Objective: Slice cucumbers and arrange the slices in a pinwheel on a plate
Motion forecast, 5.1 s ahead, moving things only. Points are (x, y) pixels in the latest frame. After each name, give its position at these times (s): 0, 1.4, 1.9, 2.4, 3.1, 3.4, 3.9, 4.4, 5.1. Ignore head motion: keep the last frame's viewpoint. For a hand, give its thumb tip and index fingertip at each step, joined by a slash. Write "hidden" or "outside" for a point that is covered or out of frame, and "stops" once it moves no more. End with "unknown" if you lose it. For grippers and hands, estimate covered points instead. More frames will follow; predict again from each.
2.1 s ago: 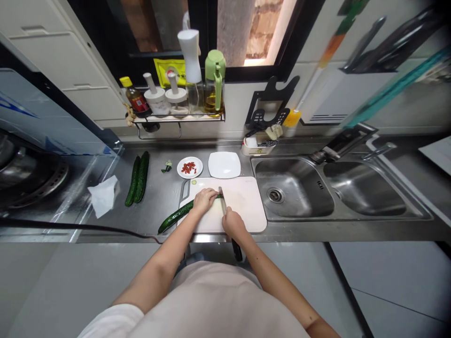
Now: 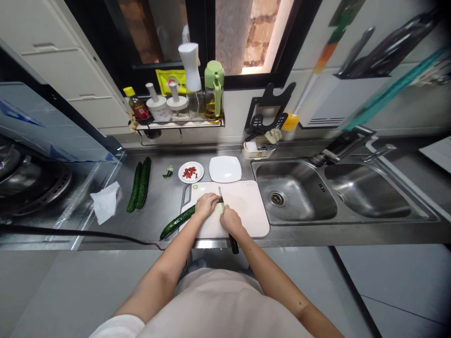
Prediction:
kitchen knife with black handle: (223, 208) (224, 210) (226, 217) (224, 210) (227, 218) (230, 221) (240, 217) (245, 215) (244, 219)
left hand: (218, 199)/(221, 199) (218, 199)/(221, 199) (218, 199)/(221, 199) (218, 200)/(221, 199) (218, 199)/(221, 199) (218, 199)/(221, 199) (216, 199)/(219, 196) (214, 196)/(216, 194) (229, 210)/(227, 209)
right hand: (225, 214)/(225, 211) (226, 217)/(225, 213) (228, 224)/(227, 221) (226, 216)/(225, 212) (230, 223)/(228, 219) (234, 227)/(232, 224) (244, 225)/(242, 222) (249, 221)/(245, 213) (248, 222)/(244, 213)

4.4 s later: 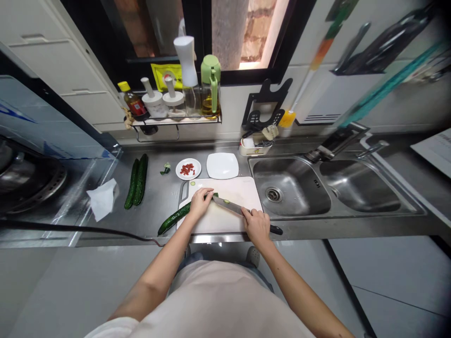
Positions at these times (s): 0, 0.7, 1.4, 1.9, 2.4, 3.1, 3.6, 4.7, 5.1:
kitchen knife with black handle: (242, 210) (241, 215) (239, 213) (241, 213) (241, 214) (240, 213) (240, 214) (233, 205) (226, 202)
thin cucumber slice: (227, 202) (225, 205) (206, 188) (194, 185) stops
left hand: (212, 192)/(214, 190) (226, 205)/(225, 204) (206, 187)/(204, 187) (196, 185)/(192, 185) (195, 182)/(193, 182) (194, 184)/(192, 184) (195, 183)/(193, 183) (216, 196)/(218, 195) (216, 196)/(217, 196)
right hand: (245, 216)/(242, 208) (245, 217)/(241, 209) (245, 218)/(241, 209) (245, 218)/(242, 209) (245, 219)/(242, 211) (245, 217)/(242, 210) (245, 218)/(242, 210) (234, 208)/(232, 211) (228, 207)/(227, 208)

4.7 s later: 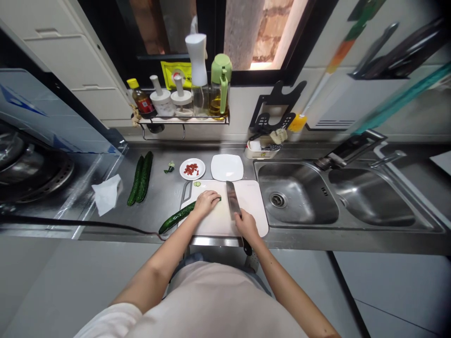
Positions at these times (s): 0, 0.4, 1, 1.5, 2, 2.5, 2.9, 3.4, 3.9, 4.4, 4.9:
kitchen knife with black handle: (236, 208) (229, 206) (226, 204) (226, 212) (226, 211) (224, 208) (223, 206) (224, 213) (224, 214) (223, 207) (223, 210)
right hand: (237, 212)/(235, 215) (230, 211)/(229, 211) (227, 211)/(226, 209) (228, 219)/(227, 217) (228, 219)/(227, 217) (225, 213)/(224, 212) (224, 211)/(223, 210) (227, 221)/(225, 219) (226, 221)/(224, 219) (224, 212)/(223, 210) (224, 215)/(224, 214)

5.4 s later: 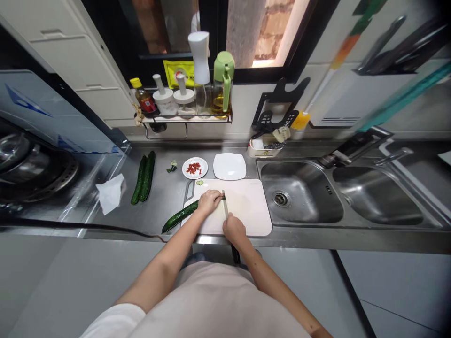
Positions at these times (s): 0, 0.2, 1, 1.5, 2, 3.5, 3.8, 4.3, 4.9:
kitchen knife with black handle: (227, 213) (226, 209) (226, 206) (228, 215) (229, 219) (245, 215) stops
thin cucumber slice: hidden hidden hidden hidden hidden (224, 206) (223, 206) (220, 199) (201, 184)
left hand: (221, 197)/(223, 197) (221, 197)/(222, 197) (221, 197)/(223, 198) (221, 197)/(222, 198) (221, 197)/(223, 193) (226, 203)/(225, 202) (224, 207)/(224, 205) (221, 197)/(220, 198) (201, 184)/(199, 182)
right hand: (229, 220)/(228, 220) (228, 215)/(227, 214) (227, 211)/(226, 210) (230, 222)/(229, 221) (231, 227)/(230, 226) (252, 223)/(247, 212) stops

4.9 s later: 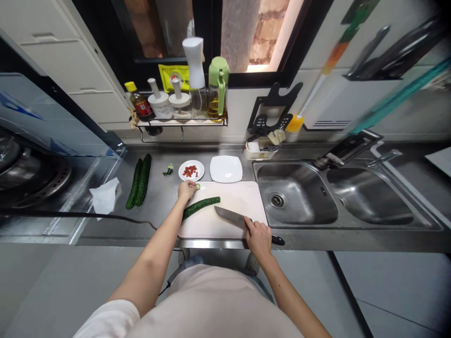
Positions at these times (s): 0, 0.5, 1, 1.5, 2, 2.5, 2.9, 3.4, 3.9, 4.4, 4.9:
kitchen knife with black handle: (243, 222) (243, 222) (243, 221) (243, 222) (243, 221) (243, 220) (243, 218) (241, 214) (233, 208) (226, 207) (225, 208)
left hand: (198, 187)/(195, 185) (197, 185)/(196, 184) (200, 187)/(200, 186) (199, 187)/(199, 185) (202, 187)/(199, 184) (202, 188)/(199, 184) (202, 195)/(203, 194) (212, 201)/(212, 200) (218, 201)/(220, 199) stops
right hand: (249, 228)/(245, 218) (249, 227)/(245, 218) (249, 227)/(245, 218) (249, 227)/(245, 218) (248, 227)/(245, 219) (249, 226)/(246, 218) (249, 226)/(245, 216) (247, 221)/(242, 213) (233, 214)/(233, 216) (227, 211)/(226, 212) (226, 214)/(225, 213)

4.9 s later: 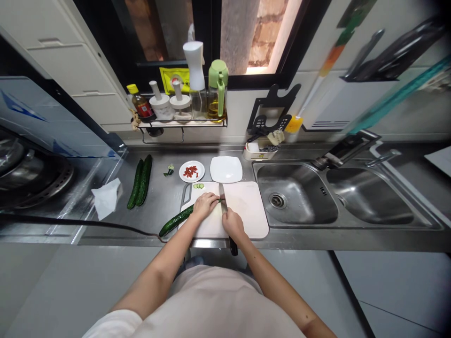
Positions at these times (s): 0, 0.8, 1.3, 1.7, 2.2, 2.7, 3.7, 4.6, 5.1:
kitchen knife with black handle: (225, 207) (225, 212) (225, 214) (224, 212) (222, 209) (223, 213) (222, 207) (233, 215) (237, 222)
right hand: (226, 213)/(225, 213) (227, 217)/(225, 217) (227, 219)/(225, 219) (225, 217)/(224, 216) (223, 214)/(223, 212) (224, 220)/(223, 219) (222, 210)/(222, 209) (234, 220)/(232, 221) (240, 228)/(237, 230)

